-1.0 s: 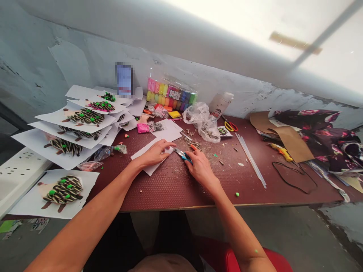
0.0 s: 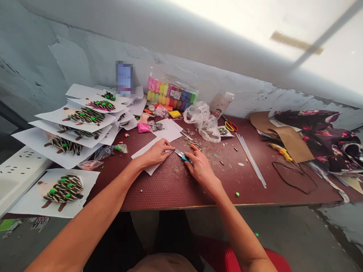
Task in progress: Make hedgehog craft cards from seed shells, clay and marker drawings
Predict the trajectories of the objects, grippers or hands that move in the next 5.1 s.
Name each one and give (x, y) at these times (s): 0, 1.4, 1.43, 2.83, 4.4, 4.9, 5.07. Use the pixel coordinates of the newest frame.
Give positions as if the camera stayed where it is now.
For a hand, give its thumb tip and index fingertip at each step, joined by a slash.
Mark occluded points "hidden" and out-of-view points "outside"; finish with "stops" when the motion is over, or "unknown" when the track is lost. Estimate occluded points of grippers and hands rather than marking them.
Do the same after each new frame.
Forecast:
blue utility knife: (185, 158) (183, 159) (183, 159) (181, 163) (177, 167) stops
right hand: (186, 161)/(184, 158) (184, 162)/(181, 159) (183, 162)/(181, 159) (180, 166)/(179, 161) (177, 170)/(174, 164) (176, 170)/(173, 166) (177, 171)/(174, 167)

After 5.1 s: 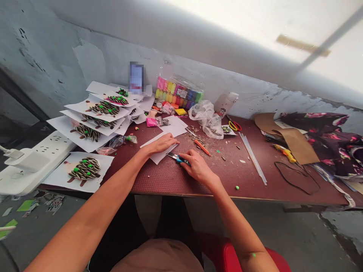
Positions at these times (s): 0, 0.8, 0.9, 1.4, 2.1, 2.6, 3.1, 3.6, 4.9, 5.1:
blue utility knife: (181, 160) (181, 163) (183, 161) (190, 154) (190, 151) (190, 151) (191, 151) (191, 148) (200, 157) (200, 157)
small white paper sheet: (158, 149) (159, 149) (159, 149) (157, 150) (157, 150) (158, 150) (163, 140) (167, 141) stops
left hand: (179, 141)/(175, 144) (177, 146)/(180, 145) (176, 146)/(180, 145) (165, 133)/(169, 132) (149, 130)/(153, 130) (158, 136)/(159, 137) (159, 127)/(162, 120) (168, 141)/(169, 138) (151, 143)/(156, 146) (149, 151)/(154, 151)
right hand: (181, 163)/(178, 160) (182, 166)/(178, 162) (184, 165)/(180, 160) (190, 157)/(187, 152) (190, 154)/(188, 151) (190, 154)/(188, 150) (190, 153)/(187, 148) (192, 153)/(190, 148) (161, 152)/(162, 155) (161, 151)/(162, 154)

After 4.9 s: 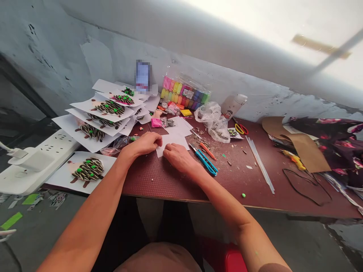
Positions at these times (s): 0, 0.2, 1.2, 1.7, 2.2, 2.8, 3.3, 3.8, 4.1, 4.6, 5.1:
blue utility knife: (205, 162) (205, 162) (205, 162) (205, 162) (205, 162) (205, 162) (196, 152) (197, 152) (180, 156) (172, 156) (172, 156)
small white paper sheet: (172, 145) (172, 146) (171, 146) (171, 146) (171, 146) (172, 146) (174, 146) (179, 146) stops
left hand: (155, 145)/(160, 148) (153, 153)/(158, 153) (157, 155)/(157, 157) (157, 155)/(157, 157) (156, 153)/(157, 157) (155, 142)/(161, 139) (162, 140)/(160, 139) (166, 136)/(172, 136) (166, 143)/(169, 142) (163, 147)/(168, 145) (162, 147)/(169, 145)
right hand: (165, 154)/(165, 157) (165, 154)/(166, 157) (163, 154)/(164, 156) (163, 154)/(164, 156) (163, 155)/(163, 156) (165, 158)/(156, 160) (197, 153)/(197, 150) (195, 156)/(193, 151) (178, 161)/(179, 158) (173, 160)/(174, 158) (173, 160)/(173, 158)

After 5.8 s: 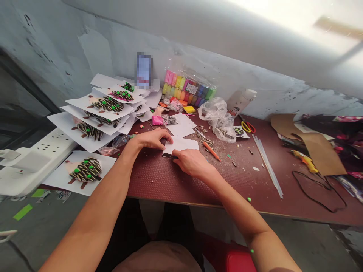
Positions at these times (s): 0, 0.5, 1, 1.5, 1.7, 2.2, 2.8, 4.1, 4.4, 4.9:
blue utility knife: (172, 157) (172, 157) (173, 157) (189, 157) (200, 149) (208, 149) (226, 162) stops
small white paper sheet: (181, 147) (181, 148) (180, 147) (180, 148) (182, 149) (182, 132) (178, 132) (186, 141) (182, 141) (187, 144)
left hand: (162, 148)/(170, 144) (162, 148)/(171, 144) (162, 148)/(171, 144) (164, 146)/(171, 142) (169, 145)/(174, 136) (169, 134)/(169, 128) (168, 131)/(170, 119) (170, 139)/(176, 136) (159, 138)/(164, 137) (169, 156)/(169, 143)
right hand: (175, 160)/(174, 158) (175, 161)/(173, 157) (177, 161)/(177, 160) (188, 159)/(190, 159) (200, 152)/(202, 150) (205, 150)/(206, 147) (185, 142)/(181, 143) (180, 146)/(182, 141) (181, 147)/(184, 143) (192, 141)/(191, 142)

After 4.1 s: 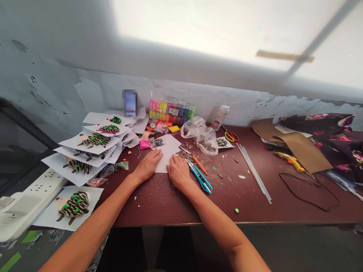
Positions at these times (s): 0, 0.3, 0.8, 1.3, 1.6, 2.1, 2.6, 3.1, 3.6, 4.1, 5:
small white paper sheet: (165, 162) (161, 162) (165, 164) (160, 164) (160, 164) (160, 164) (161, 165) (161, 167) (153, 167) (157, 168) (156, 167)
orange marker pen: (200, 165) (200, 165) (200, 165) (197, 157) (197, 164) (201, 152) (171, 158) (169, 172) (169, 167) (167, 161) (160, 159)
left hand: (157, 159)/(163, 156) (145, 161)/(152, 159) (157, 176)/(157, 164) (157, 176)/(158, 165) (157, 177)/(158, 167) (158, 175)/(162, 166) (156, 153)/(161, 149) (153, 154)/(159, 153) (152, 150)/(159, 146) (151, 171)/(154, 163) (150, 170)/(152, 160)
right hand: (166, 165)/(169, 159) (167, 165)/(170, 161) (176, 159)/(176, 159) (198, 156)/(200, 159) (193, 169)/(196, 168) (199, 158)/(201, 159) (169, 157)/(172, 161) (165, 171)/(168, 174) (165, 164)/(166, 166) (163, 144)/(162, 159) (153, 161)/(151, 165)

